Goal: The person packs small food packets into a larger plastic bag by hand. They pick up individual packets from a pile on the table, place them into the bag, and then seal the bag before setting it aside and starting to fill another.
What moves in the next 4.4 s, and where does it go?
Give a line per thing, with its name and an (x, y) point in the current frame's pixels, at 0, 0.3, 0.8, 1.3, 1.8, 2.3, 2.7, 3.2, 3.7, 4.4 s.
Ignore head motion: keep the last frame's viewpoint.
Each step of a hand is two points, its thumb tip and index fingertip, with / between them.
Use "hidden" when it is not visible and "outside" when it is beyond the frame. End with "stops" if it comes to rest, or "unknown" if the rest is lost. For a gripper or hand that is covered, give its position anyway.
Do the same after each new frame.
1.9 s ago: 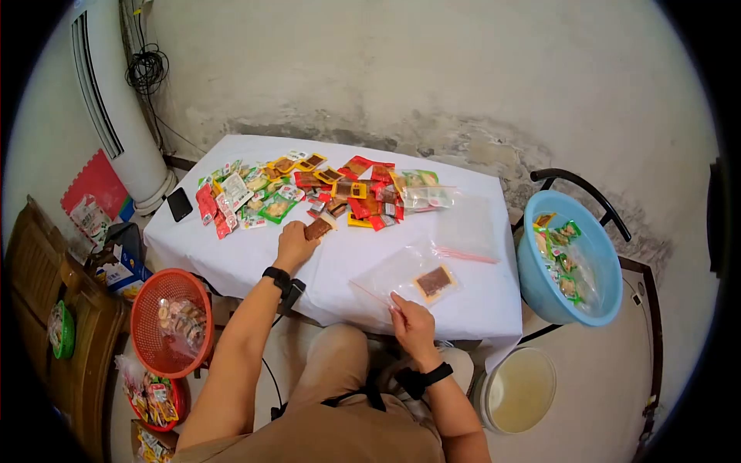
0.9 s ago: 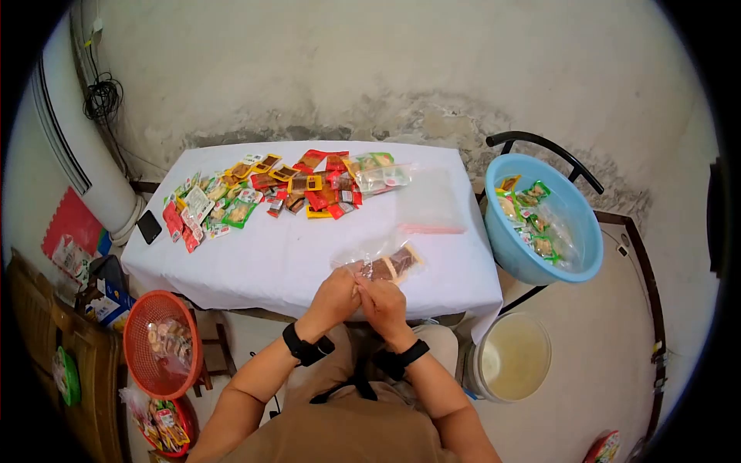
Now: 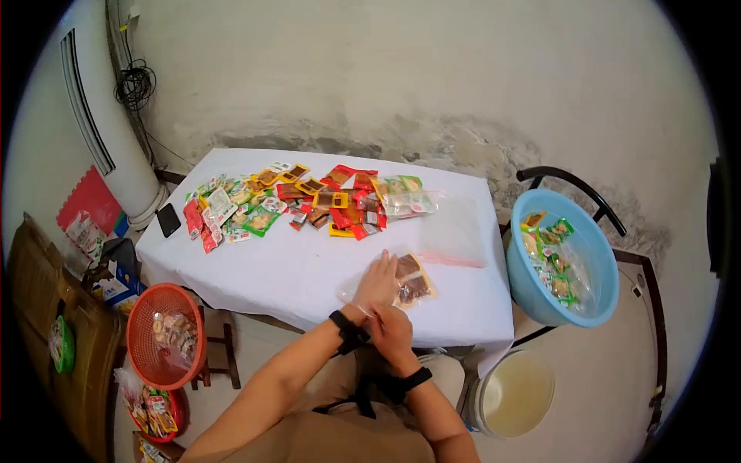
red-edged snack packet: hidden hidden (347, 214) (336, 214) (317, 303) (367, 300) (410, 294) (420, 289) stops
yellow-edged brown snack packet: (342, 229) (342, 229) (342, 229) (342, 229) (342, 229) (342, 229) (342, 229) (342, 229) (339, 221) (351, 325)
left hand: (399, 281)/(394, 256) (358, 330)/(369, 312) (345, 227)/(341, 207) (326, 211)/(325, 206) (291, 296)/(300, 288) (349, 303)/(355, 297) (394, 293)/(393, 276) (325, 289)/(330, 290) (335, 253)/(337, 237) (311, 339)/(334, 324)
right hand: (372, 313)/(372, 302) (383, 307)/(383, 300) (381, 307)/(379, 303) (383, 305)/(381, 301) (380, 299)/(380, 296) (363, 316)/(364, 308) (366, 318)/(367, 312) (381, 310)/(380, 303) (380, 312)/(378, 306) (382, 304)/(383, 296)

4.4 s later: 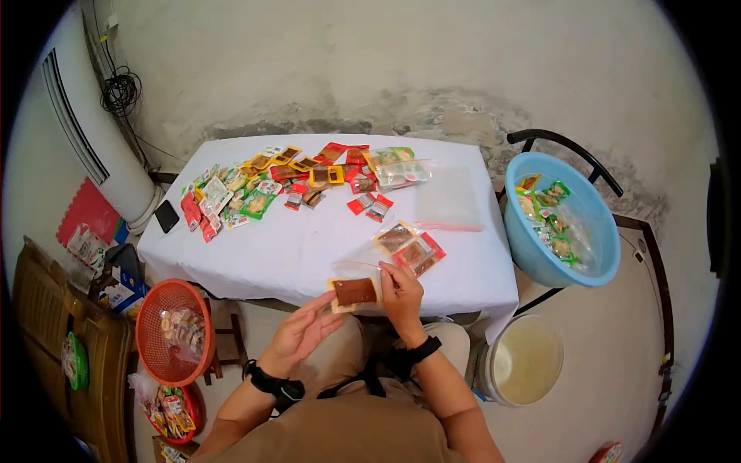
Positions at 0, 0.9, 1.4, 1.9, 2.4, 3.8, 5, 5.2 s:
yellow-edged brown snack packet: (353, 292) (394, 245) (398, 237) (397, 228) (399, 229) hidden (396, 221) (392, 223)
yellow-edged brown snack packet: (325, 175) (325, 175) (325, 175) (325, 175) (308, 167) (405, 251) (410, 238) (410, 239)
left hand: (315, 310)/(337, 294) (371, 262)/(377, 243) (385, 258)/(390, 253) (332, 204)/(335, 194) (312, 181)/(307, 168) (387, 261)/(393, 247) (350, 155)/(342, 150) (359, 156)/(345, 151)
right hand: (383, 271)/(383, 262) (377, 285)/(376, 274) (378, 283)/(378, 275) (380, 283)/(378, 275) (381, 280)/(380, 271) (380, 290)/(377, 281) (390, 286)/(385, 276) (391, 287)/(388, 277)

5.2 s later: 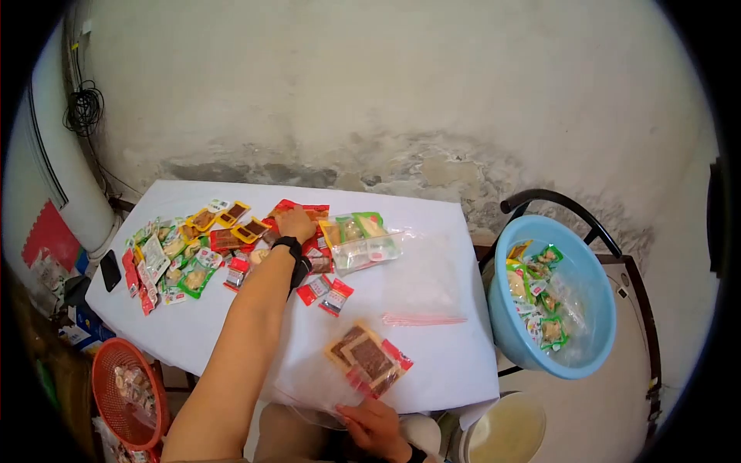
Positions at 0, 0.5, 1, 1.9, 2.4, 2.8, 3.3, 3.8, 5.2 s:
red-edged snack packet: (387, 369) (388, 370) (386, 389) (387, 404) (392, 397) hidden hidden hidden hidden
yellow-edged brown snack packet: (345, 346) (349, 345) (347, 366) hidden hidden hidden hidden hidden hidden
yellow-edged brown snack packet: (369, 358) (372, 360) (370, 381) (371, 393) hidden hidden hidden hidden (354, 382)
red-edged snack packet: (314, 216) (300, 208) (252, 413) (332, 400) (353, 360) (363, 355) (371, 356) (368, 350) (336, 359)
left hand: (317, 219)/(300, 212) (296, 208)/(287, 204) (232, 422)/(244, 398) (320, 412)/(324, 400) (331, 369)/(329, 347) (332, 365)/(327, 342) (368, 389)/(387, 369) (359, 386)/(373, 373) (325, 405)/(327, 394)
right hand: (345, 412)/(341, 404) (345, 411)/(339, 402) (336, 413)/(335, 406) (325, 433)/(323, 428) (321, 432)/(320, 427) (331, 429)/(330, 423) (334, 435)/(333, 428) (345, 429)/(346, 423) (382, 378)/(383, 363)

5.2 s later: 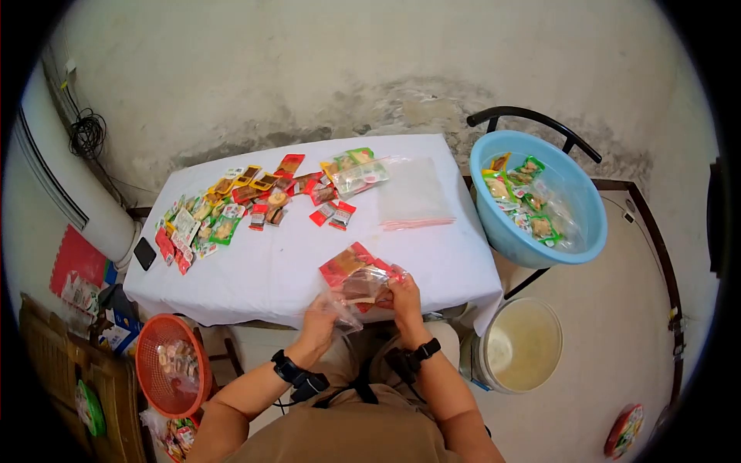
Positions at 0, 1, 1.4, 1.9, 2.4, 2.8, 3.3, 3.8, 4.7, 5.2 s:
clear zip bag: (359, 287) (354, 283) (361, 275) (361, 275) (361, 273) (361, 273) (361, 273) (361, 265) stops
yellow-edged brown snack packet: (366, 284) (370, 285) (381, 271) (389, 261) (386, 255) (386, 255) (386, 255) (384, 259) stops
red-edged snack packet: (348, 266) (355, 262) (360, 252) (364, 249) (363, 247) (363, 247) (363, 247) (362, 248) (315, 310) (281, 234)
red-edged snack packet: (245, 193) (245, 193) (245, 193) (245, 193) (260, 202) (272, 208) (287, 216) (297, 227) stops
left hand: (342, 300)/(342, 291) (351, 286)/(349, 277) (350, 285)/(347, 261) (296, 285)/(303, 281) (256, 201)/(249, 181) (255, 196)/(247, 176) (274, 210)/(272, 200) (349, 324)/(359, 310) (273, 333)/(288, 312) (272, 259)/(280, 249)
right hand: (389, 274)/(389, 265) (390, 266)/(387, 267) (384, 260)/(392, 252) (389, 263)/(408, 238) (357, 304)/(366, 269) (360, 305)/(370, 267) (355, 319)/(363, 283) (359, 296)/(359, 288) (369, 295)/(368, 278) (366, 295)/(367, 282)

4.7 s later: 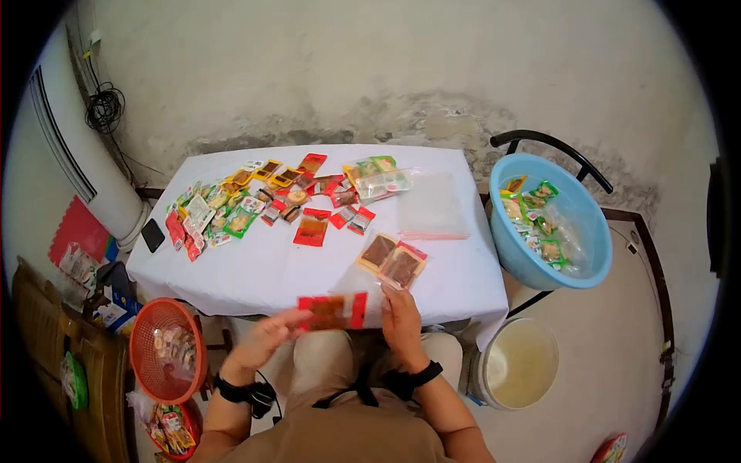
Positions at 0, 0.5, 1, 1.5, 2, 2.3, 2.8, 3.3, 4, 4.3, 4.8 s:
clear zip bag: (380, 273) (380, 272) (383, 275) (378, 276) (369, 282) (359, 285) (362, 287) (364, 285) (360, 291) stops
red-edged snack packet: (406, 262) (406, 262) (413, 266) (407, 265) (384, 291) (374, 292) (364, 301) (300, 335) (293, 244) stops
yellow-edged brown snack packet: (377, 251) (378, 251) (381, 251) (375, 253) (372, 257) (369, 259) stops
yellow-edged brown snack packet: (401, 267) (400, 268) (407, 270) (396, 268) (387, 276) (384, 281) (385, 277) (388, 272) stops
red-edged snack packet: (331, 311) (299, 232) (299, 232) (299, 232) (299, 232) (299, 232) (299, 232) (299, 232) hidden hidden hidden
left hand: (290, 330)/(304, 311) (291, 257)/(299, 247) (392, 281)/(401, 259) (386, 278)/(386, 263) (370, 285)/(375, 272) (365, 286)/(366, 285) (364, 299)/(366, 305) (273, 349)/(271, 351) (269, 225)/(265, 222) (301, 194)/(299, 185) (320, 175)/(321, 168)
right hand: (385, 301)/(385, 285) (382, 301)/(384, 288) (375, 307)/(377, 303) (383, 301)/(399, 281) (392, 281)/(404, 257) (378, 296)/(396, 262) (384, 290)/(401, 262) stops

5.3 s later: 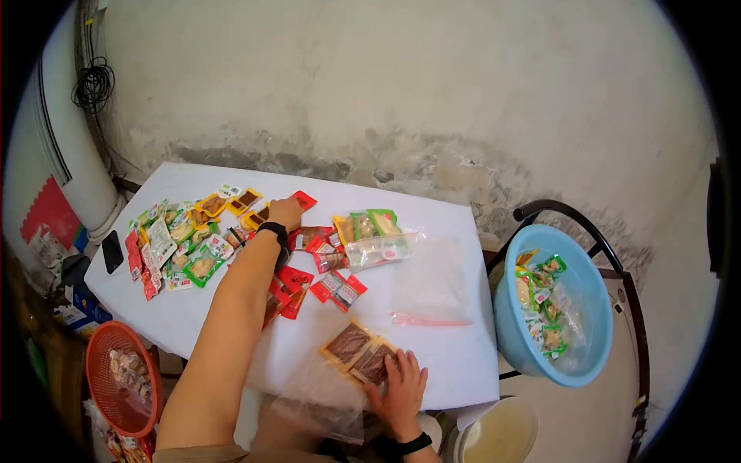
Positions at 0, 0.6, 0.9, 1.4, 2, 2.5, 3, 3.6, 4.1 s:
clear zip bag: (338, 379) (338, 379) (338, 379) (338, 379) (338, 379) (338, 379) (338, 379) (342, 386) (351, 394)
yellow-edged brown snack packet: (347, 344) (347, 344) (347, 344) (347, 344) (347, 344) (347, 344) (347, 344) (346, 357) (348, 364)
yellow-edged brown snack packet: (373, 365) (373, 365) (373, 365) (373, 365) (373, 365) (373, 365) (373, 365) (374, 381) (377, 386)
red-edged snack packet: (300, 204) (303, 210) (296, 194) (273, 286) (275, 302) stops
yellow-edged brown snack packet: (258, 216) (258, 216) (258, 216) (258, 216) (258, 216) (260, 214) (227, 241) (298, 435) (316, 435)
left hand: (297, 210)/(293, 207) (301, 219)/(290, 207) (291, 191)/(286, 192) (260, 287)/(264, 268) (237, 275)/(240, 267) (257, 227)/(253, 210) (211, 244)/(218, 246) (280, 437)/(291, 422) (296, 439)/(305, 426)
right hand: (367, 383)/(389, 357) (371, 380)/(411, 353) (372, 381)/(407, 350) (370, 381)/(401, 353) (371, 379)/(400, 353) (370, 379)/(401, 354) (371, 381)/(395, 355) (336, 427)/(339, 423) (353, 421)/(354, 418)

